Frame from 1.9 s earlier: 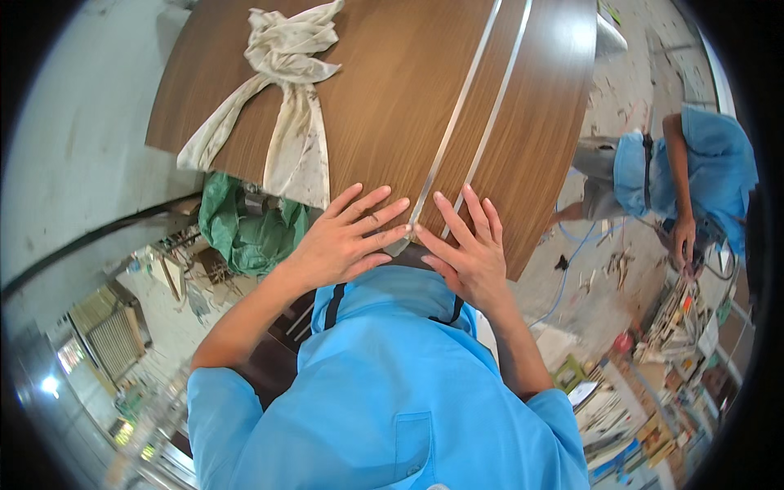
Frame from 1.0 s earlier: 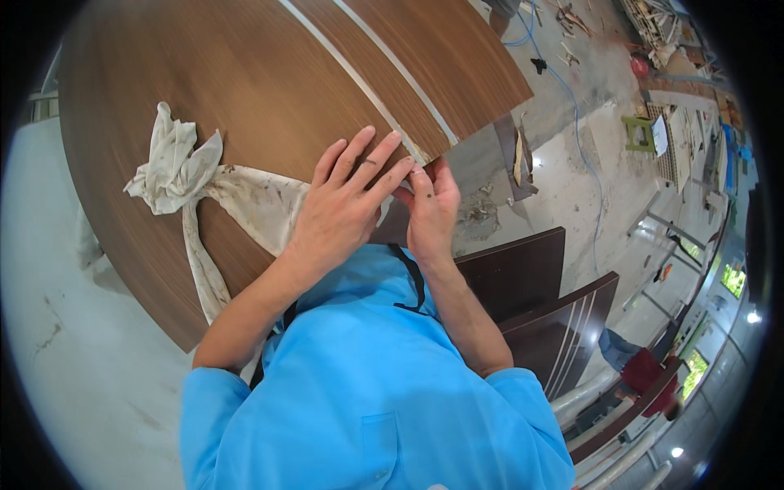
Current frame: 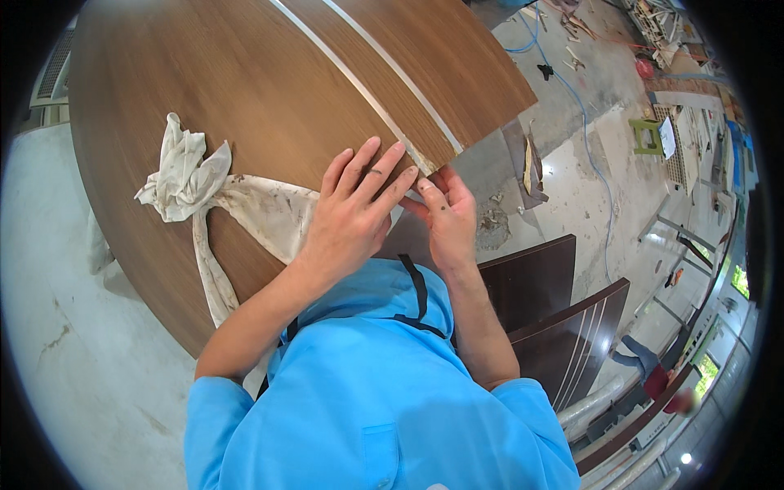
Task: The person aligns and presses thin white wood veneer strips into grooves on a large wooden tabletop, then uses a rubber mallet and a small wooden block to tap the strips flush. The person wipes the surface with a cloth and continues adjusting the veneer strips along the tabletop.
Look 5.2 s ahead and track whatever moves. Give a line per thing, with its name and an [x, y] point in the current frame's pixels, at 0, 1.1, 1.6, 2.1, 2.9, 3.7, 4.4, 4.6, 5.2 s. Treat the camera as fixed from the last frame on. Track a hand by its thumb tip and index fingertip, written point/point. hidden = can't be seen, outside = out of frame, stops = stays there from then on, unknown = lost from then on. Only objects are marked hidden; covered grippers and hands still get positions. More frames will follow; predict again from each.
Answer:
long stained white cloth: [255, 203] [255, 203] [188, 176] [182, 239] [194, 266] [197, 271] [193, 267] [196, 269] [187, 248]
left hand: [379, 207]/[411, 171] [193, 138]/[156, 118] [267, 154]/[235, 136] [264, 149]/[232, 132] [263, 153]/[230, 141] [261, 153]/[230, 142] [263, 151]/[230, 139] [263, 152]/[230, 141] [256, 147]/[227, 133]
right hand: [425, 175]/[422, 151] [447, 161]/[459, 167] [434, 147]/[445, 135] [429, 145]/[439, 137] [425, 142]/[438, 134] [419, 139]/[431, 132] [413, 127]/[426, 120] [413, 128]/[425, 120] [406, 123]/[418, 117]

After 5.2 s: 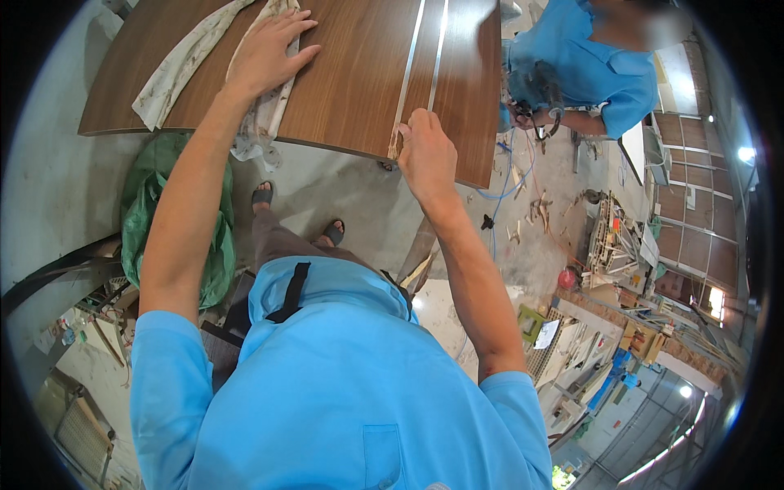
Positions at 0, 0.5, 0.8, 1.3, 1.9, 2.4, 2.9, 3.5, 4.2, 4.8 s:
long stained white cloth: [208, 34] [204, 38] [217, 21] [242, 7] [258, 0] [246, 7] [236, 12] [230, 15] [240, 9] [248, 5]
left hand: [313, 46]/[313, 19] [311, 48]/[309, 22] [311, 46]/[308, 21] [298, 53]/[297, 29] [297, 49]/[299, 26] [301, 50]/[302, 27] stops
right hand: [403, 126]/[414, 129] [403, 122]/[414, 123] [402, 117]/[414, 119] [474, 120]/[468, 108] [407, 171]/[408, 156] [399, 149]/[397, 143] [404, 153]/[401, 147] [408, 159]/[401, 151] [409, 163]/[402, 153] [395, 166]/[401, 158]

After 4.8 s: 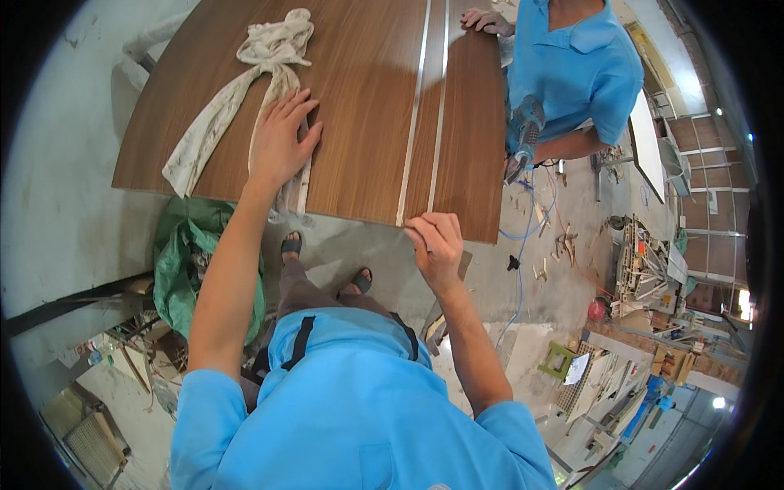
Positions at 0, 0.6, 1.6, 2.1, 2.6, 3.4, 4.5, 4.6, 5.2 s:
long stained white cloth: [260, 76] [262, 76] [323, 109] [355, 75] [376, 18] [381, 1] outside outside outside
small metal blade: [407, 228] [403, 229] hidden hidden hidden [495, 230] [496, 224] [496, 223] [496, 218]
left hand: [317, 125]/[313, 102] [310, 129]/[310, 104] [429, 166]/[434, 127] [428, 91]/[430, 63] [441, 30]/[437, 9] [448, 11]/outside [433, 10]/outside [432, 9]/outside outside
right hand: [409, 230]/[413, 223] [407, 227]/[409, 228] [458, 203]/[490, 190] [456, 212]/[488, 195] [467, 225]/[496, 214] [479, 228]/[500, 225] [481, 222]/[501, 219] [481, 222]/[501, 219] [483, 216]/[500, 212]

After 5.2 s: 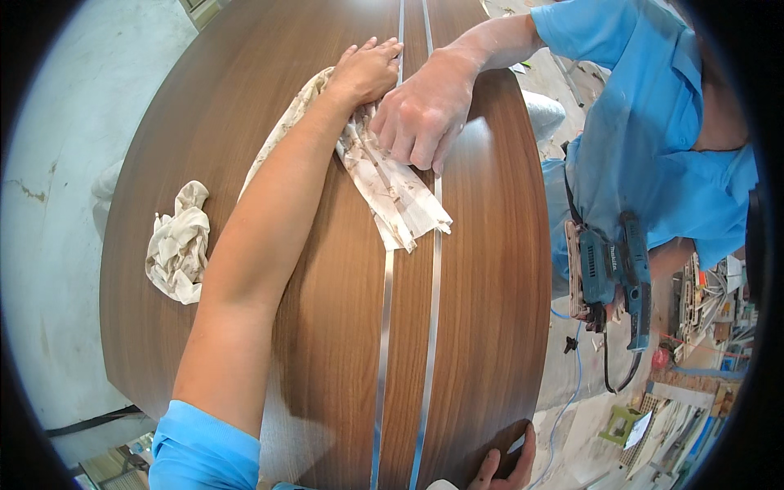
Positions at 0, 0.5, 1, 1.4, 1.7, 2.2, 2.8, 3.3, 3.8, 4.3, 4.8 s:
long stained white cloth: [321, 83] [324, 85] [337, 86] [333, 88] [331, 92] [333, 94] [333, 93] [334, 91] [314, 120] [290, 144] [286, 145]
left hand: [394, 59]/[398, 43] [397, 62]/[401, 44] [437, 85]/[435, 63] [422, 72]/[414, 45] [417, 184]/[403, 118] [428, 178]/[403, 122] [422, 167]/[399, 117] [430, 165]/[393, 115] [398, 209]/[355, 138] [336, 227]/[318, 182] [333, 224]/[316, 181]
right hand: [497, 449]/[528, 425] [499, 448]/[532, 425] [498, 447]/[527, 426] [495, 447]/[530, 425] [492, 444]/[526, 421] [490, 439]/[524, 416] [489, 437]/[524, 415] [491, 434]/[525, 414] [492, 433]/[525, 411] [485, 427]/[520, 405] [482, 422]/[518, 400]

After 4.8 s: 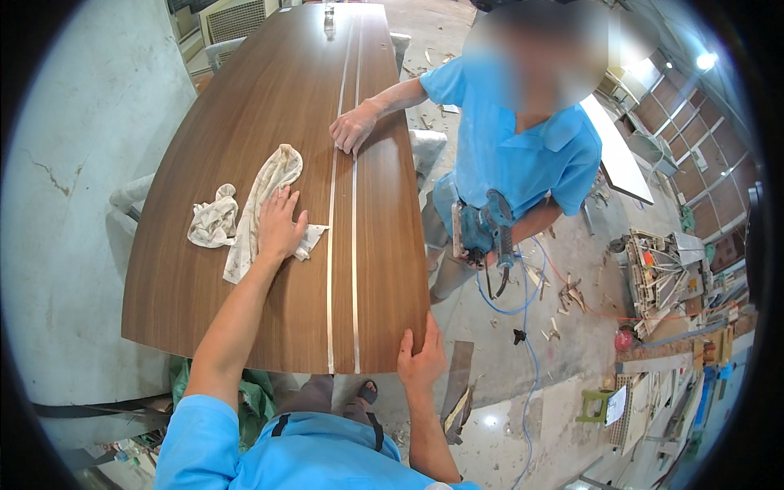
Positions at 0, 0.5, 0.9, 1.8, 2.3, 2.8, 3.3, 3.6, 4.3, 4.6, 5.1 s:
long stained white cloth: [276, 171] [295, 158] [293, 154] [275, 166] [275, 166] [272, 183] [263, 227] [263, 224] [299, 152] [307, 114] [339, 95]
left hand: [304, 214]/[294, 191] [366, 219]/[360, 189] [369, 213]/[359, 185] [351, 76]/[342, 69] [353, 122]/[341, 99] [341, 238]/[331, 208] [324, 280]/[312, 250] [320, 279]/[309, 250] [347, 173]/[339, 150] [353, 108]/[339, 88] [345, 84]/[337, 69]
right hand: [408, 333]/[430, 314] [410, 333]/[431, 313] [411, 331]/[432, 312] [425, 333]/[442, 312] [428, 333]/[445, 312] [422, 329]/[442, 308] [412, 326]/[435, 304] [409, 328]/[432, 305] [406, 342]/[429, 321] [410, 352]/[435, 333] [412, 363]/[433, 343]

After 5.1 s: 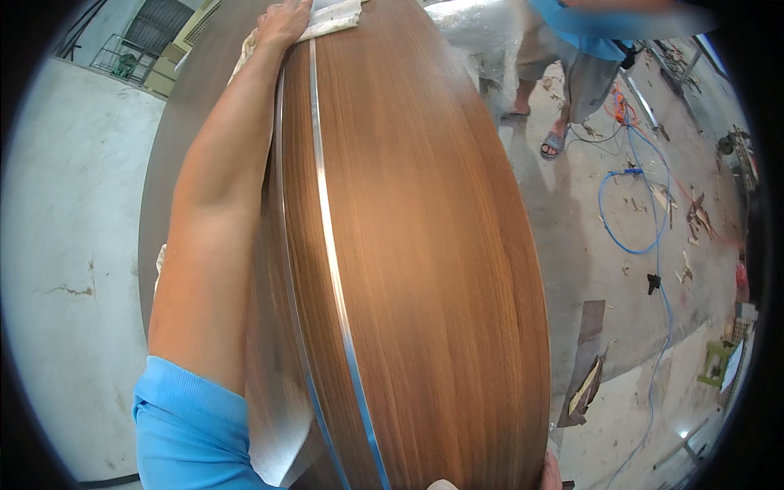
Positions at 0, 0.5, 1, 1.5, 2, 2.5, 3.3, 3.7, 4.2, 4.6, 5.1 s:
long stained white cloth: [312, 22] [244, 120] [223, 166] [224, 169] [217, 188] [241, 137] [240, 172] [236, 211] [233, 198] [230, 189] [227, 177]
small metal blade: hidden hidden hidden [597, 359] [671, 308] hidden hidden hidden hidden hidden hidden
left hand: [307, 5]/outside [319, 109]/[290, 88] [335, 182]/[306, 143] [314, 140]/[271, 129] [285, 140]/[245, 145] [312, 72]/[275, 77] [314, 89]/[278, 96] [342, 117]/[295, 131] [360, 173]/[306, 177] [336, 130]/[298, 161] [322, 92]/[283, 102]
right hand: outside/[552, 458] [515, 451]/[559, 424] [520, 442]/[569, 407] [590, 360]/[588, 346] [668, 307]/[664, 301] outside outside outside outside outside outside

